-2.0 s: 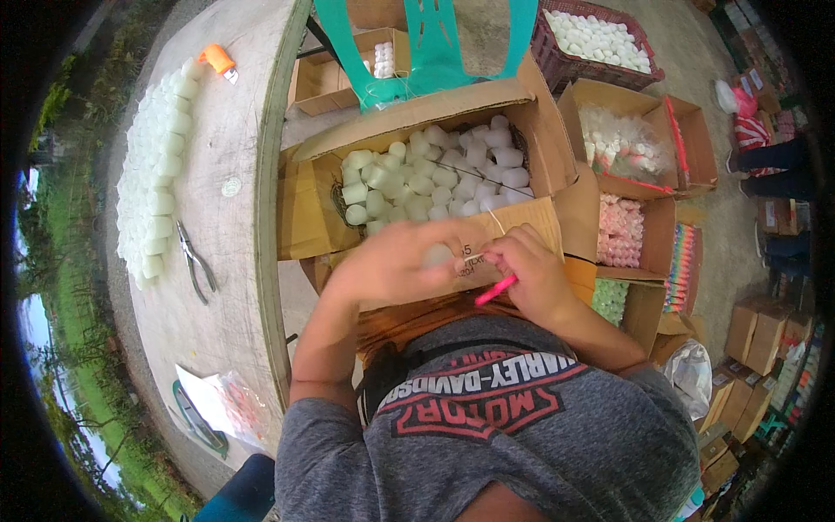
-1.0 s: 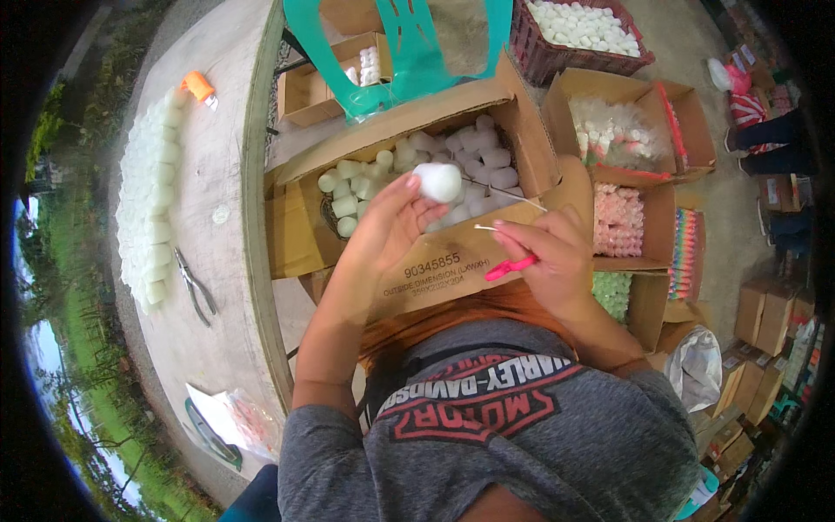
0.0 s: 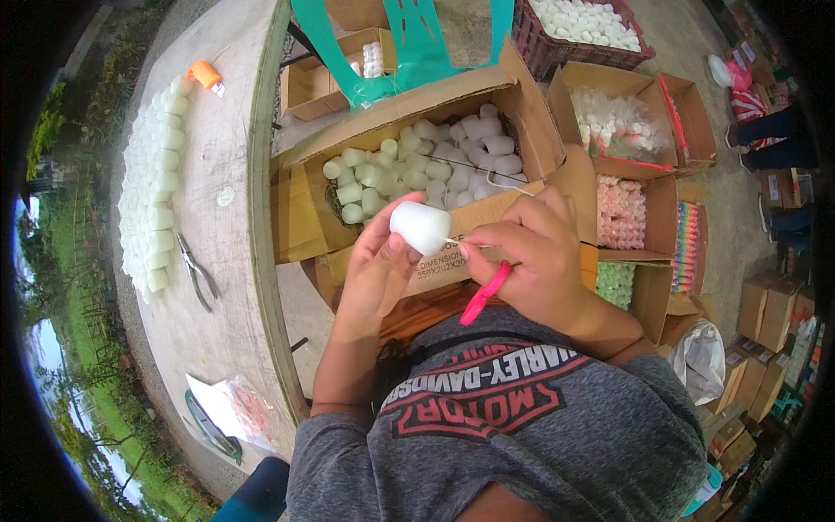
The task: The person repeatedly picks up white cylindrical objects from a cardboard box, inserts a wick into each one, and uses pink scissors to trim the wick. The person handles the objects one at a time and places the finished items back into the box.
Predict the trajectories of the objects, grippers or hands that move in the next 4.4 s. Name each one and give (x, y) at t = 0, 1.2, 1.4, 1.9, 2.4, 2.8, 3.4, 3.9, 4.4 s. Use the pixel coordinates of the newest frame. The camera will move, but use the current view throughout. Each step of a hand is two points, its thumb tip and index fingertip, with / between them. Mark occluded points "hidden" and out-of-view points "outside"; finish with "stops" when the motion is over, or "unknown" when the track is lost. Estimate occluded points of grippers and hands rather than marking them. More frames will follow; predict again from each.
pink scissors: (488, 291) (485, 276) (487, 281) (498, 278) (493, 281) (491, 282) (488, 277) (486, 274) (571, 375)
white cylindrical candle: (420, 227) (434, 239) (426, 238) (413, 233) (419, 239) (430, 242) (423, 238) (416, 233) (409, 248)
white wick string: (514, 188) (498, 209) (495, 206) (487, 210) (488, 210) (491, 211) (488, 211) (476, 210) (454, 234)
left hand: (393, 234)/(412, 194) (427, 259)/(414, 209) (417, 255)/(407, 208) (403, 250)/(392, 203) (412, 257)/(399, 207) (419, 260)/(411, 214) (411, 252)/(404, 210) (401, 244)/(397, 205) (379, 231)/(399, 215)
right hand: (476, 251)/(483, 241) (491, 260)/(479, 241) (478, 256)/(474, 235) (482, 253)/(479, 237) (483, 253)/(483, 242) (475, 257)/(479, 245) (474, 251)/(478, 238) (468, 246)/(473, 236) (577, 386)/(572, 361)

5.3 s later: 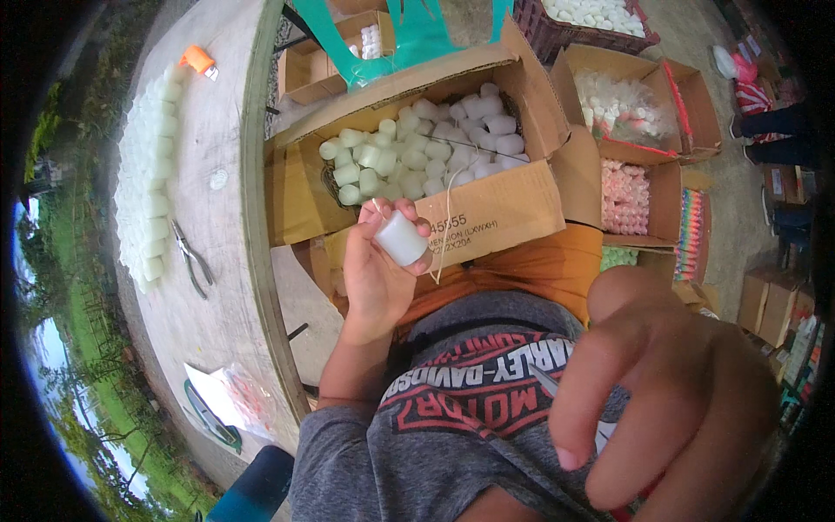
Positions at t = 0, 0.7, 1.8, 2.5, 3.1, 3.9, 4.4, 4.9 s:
pink scissors: (603, 437) (620, 484) (475, 274) (483, 270) (480, 284) (475, 266) (476, 267) (488, 268)
white cylindrical candle: (401, 239) (405, 241) (409, 245) (416, 243) (418, 247) (413, 244) (415, 255) (425, 262)
white wick string: (447, 215) (449, 213) (446, 220) (445, 229) (425, 200) (426, 195) (419, 198) (412, 202)
left hand: (377, 216)/(387, 214) (383, 213)/(391, 212) (433, 230)/(432, 220) (440, 235)/(440, 235) (446, 246)/(446, 244) (440, 237)/(439, 229) (441, 241)/(442, 233) (444, 247)/(443, 239)
right hand: (642, 502)/(637, 501) (607, 492)/(592, 497) (461, 244)/(456, 228) (457, 243)/(453, 226) (458, 253)/(463, 241) (455, 234)/(459, 219) (467, 230)/(474, 218) (463, 248)/(468, 235)

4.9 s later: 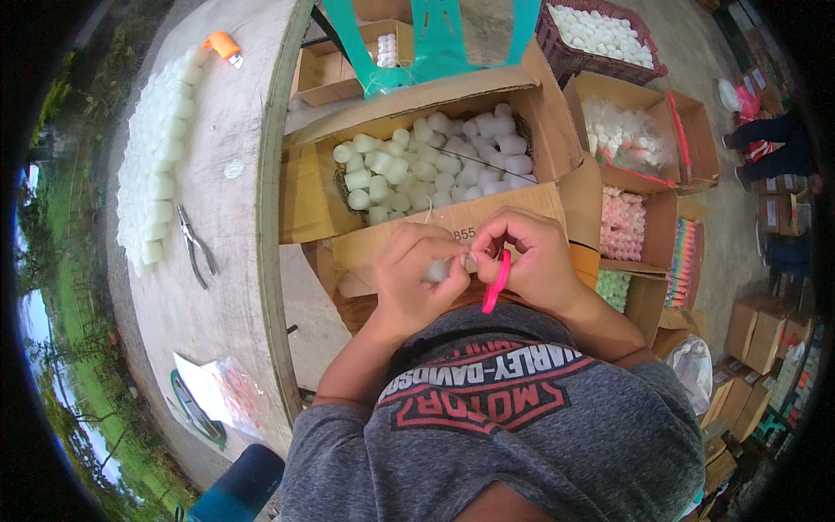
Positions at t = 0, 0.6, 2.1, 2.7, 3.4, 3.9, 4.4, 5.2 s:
pink scissors: (497, 279) (474, 292) (483, 288) (483, 301) (489, 297) (492, 283) (453, 276) (435, 263)
white cylindrical candle: (437, 270) (421, 228) (409, 256) (427, 272) (432, 278) (432, 270) (452, 253) (411, 195)
white wick string: (429, 211) (425, 182) (455, 182) (481, 202) (493, 211) (498, 206) (504, 178) (489, 201)
left hand: (456, 257)/(456, 250) (439, 238)/(411, 191) (414, 246)/(446, 207) (434, 279)/(472, 226) (442, 284)/(480, 234) (441, 268)/(472, 235) (448, 229)/(476, 222) (408, 180)/(422, 188)
right hand: (475, 259)/(481, 247) (450, 273)/(448, 243) (482, 301)/(457, 295) (472, 322)/(457, 289) (481, 323)/(465, 305) (478, 306)/(475, 278) (479, 250)/(483, 205) (439, 267)/(429, 246)

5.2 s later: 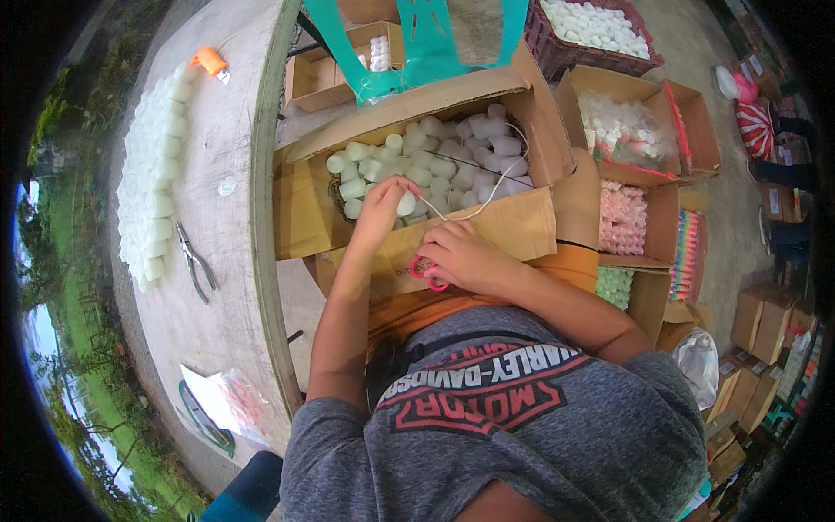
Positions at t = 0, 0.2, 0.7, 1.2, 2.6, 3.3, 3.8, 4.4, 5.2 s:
pink scissors: (431, 270) (436, 270) (448, 241) (490, 222) (517, 252) (546, 249) (507, 264) (491, 289) (502, 196)
white cylindrical candle: hidden hidden hidden hidden (448, 278) (422, 232) (416, 243) (429, 246) (376, 207)
white wick string: (483, 205) (486, 200) (501, 172) (463, 182) (478, 232) (502, 186) (484, 196) (488, 201) (515, 138)
thin metal rod: (483, 170) (483, 170) (483, 170) (483, 170) (483, 170) (483, 170) (483, 170) (483, 170) (465, 163)
left hand: (401, 187)/(416, 194) (401, 190)/(416, 195) (412, 200)/(422, 196) (400, 176)/(391, 154) (466, 248)/(480, 250) (393, 222)/(418, 208) (407, 239)/(425, 201) (416, 268)/(418, 220) (350, 204)/(377, 197)
right hand: (434, 274)/(424, 253) (435, 267)/(429, 252) (445, 217)/(441, 187) (484, 197)/(468, 179) (511, 218)/(490, 206) (526, 219)/(524, 206) (486, 228)/(474, 201) (465, 266)/(465, 247) (497, 180)/(490, 175)

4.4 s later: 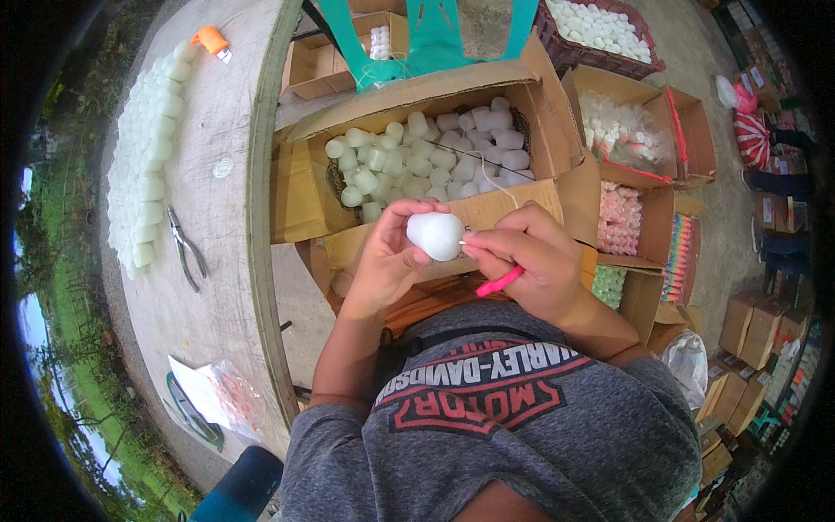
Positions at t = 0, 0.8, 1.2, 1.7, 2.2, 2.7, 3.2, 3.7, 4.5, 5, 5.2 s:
pink scissors: (501, 281) (503, 190) (508, 185) (544, 257) (562, 270) (561, 279) (549, 277) (511, 286) (550, 229) (540, 237) (513, 262)
white cylindrical candle: (436, 235) (379, 195) (364, 191) (345, 188) (334, 185) (331, 191) (344, 188) (400, 198) (350, 189) (413, 226) (429, 233)
white wick string: (501, 191) (520, 132) (517, 124) (470, 156) (457, 174) (451, 181) (458, 180) (480, 196) (447, 227) (481, 208) (469, 210)
thin metal rod: (483, 163) (468, 154) (469, 154) (458, 201) (464, 218) (462, 226) (450, 216) (428, 212) (486, 215) (524, 164) (524, 164)
left hand: (423, 257)/(425, 208) (352, 190)/(379, 184) (341, 192)/(362, 183) (323, 192)/(342, 180) (308, 193)/(333, 176) (304, 195)/(329, 180) (324, 193)/(344, 180) (383, 198)/(350, 159) (332, 195)/(343, 176) (414, 247)/(395, 194) (403, 248)/(418, 203)
right hand: (474, 257)/(476, 236) (499, 173)/(492, 168) (502, 169)/(494, 168) (551, 235)/(535, 230) (563, 244)/(549, 241) (561, 257)/(549, 250) (551, 254)/(540, 246) (515, 262)/(504, 255) (562, 213)/(552, 204) (534, 212)/(529, 209) (500, 226)/(497, 216)

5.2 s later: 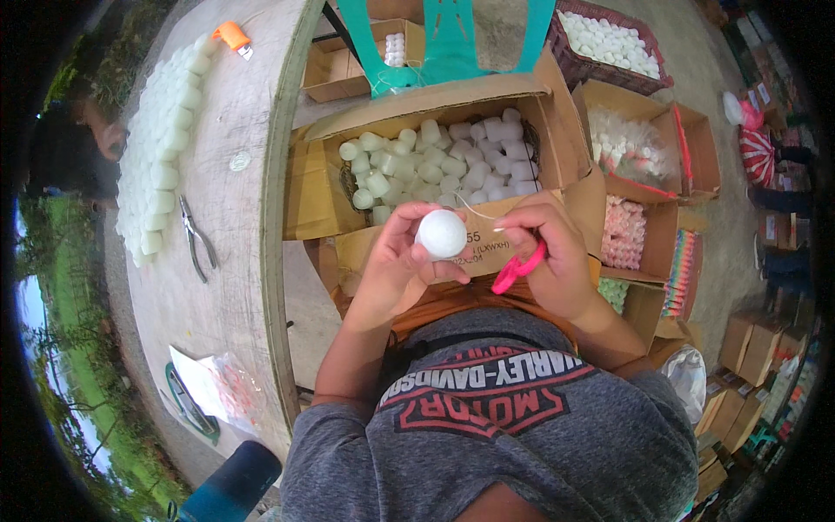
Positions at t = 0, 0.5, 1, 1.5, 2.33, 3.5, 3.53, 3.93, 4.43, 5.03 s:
pink scissors: (521, 266) (495, 288) (499, 283) (497, 283) (512, 269) (514, 274) (514, 273) (509, 271) (494, 292) (491, 286)
white cylindrical candle: (441, 235) (442, 246) (447, 245) (449, 244) (436, 237) (441, 234) (444, 236) (437, 230) (436, 271) (439, 261)
white wick string: (480, 214) (513, 213) (512, 213) (509, 212) (515, 208) (524, 209) (524, 209) (518, 208) (491, 206) (479, 206)
left hand: (416, 248)/(431, 206) (445, 280)/(435, 225) (459, 279)/(447, 230) (462, 277)/(455, 234) (453, 266)/(430, 215) (456, 262)/(420, 204) (458, 264)/(423, 205) (445, 251)/(415, 194) (460, 266)/(461, 269) (467, 255)/(469, 250)
right hand: (509, 231)/(507, 221) (490, 268)/(485, 245) (492, 260)/(491, 242) (494, 257)/(494, 243) (513, 253)/(504, 228) (501, 250)/(510, 231) (499, 250)/(509, 231) (487, 258)/(497, 224) (479, 276)/(475, 257) (497, 269)/(487, 251)

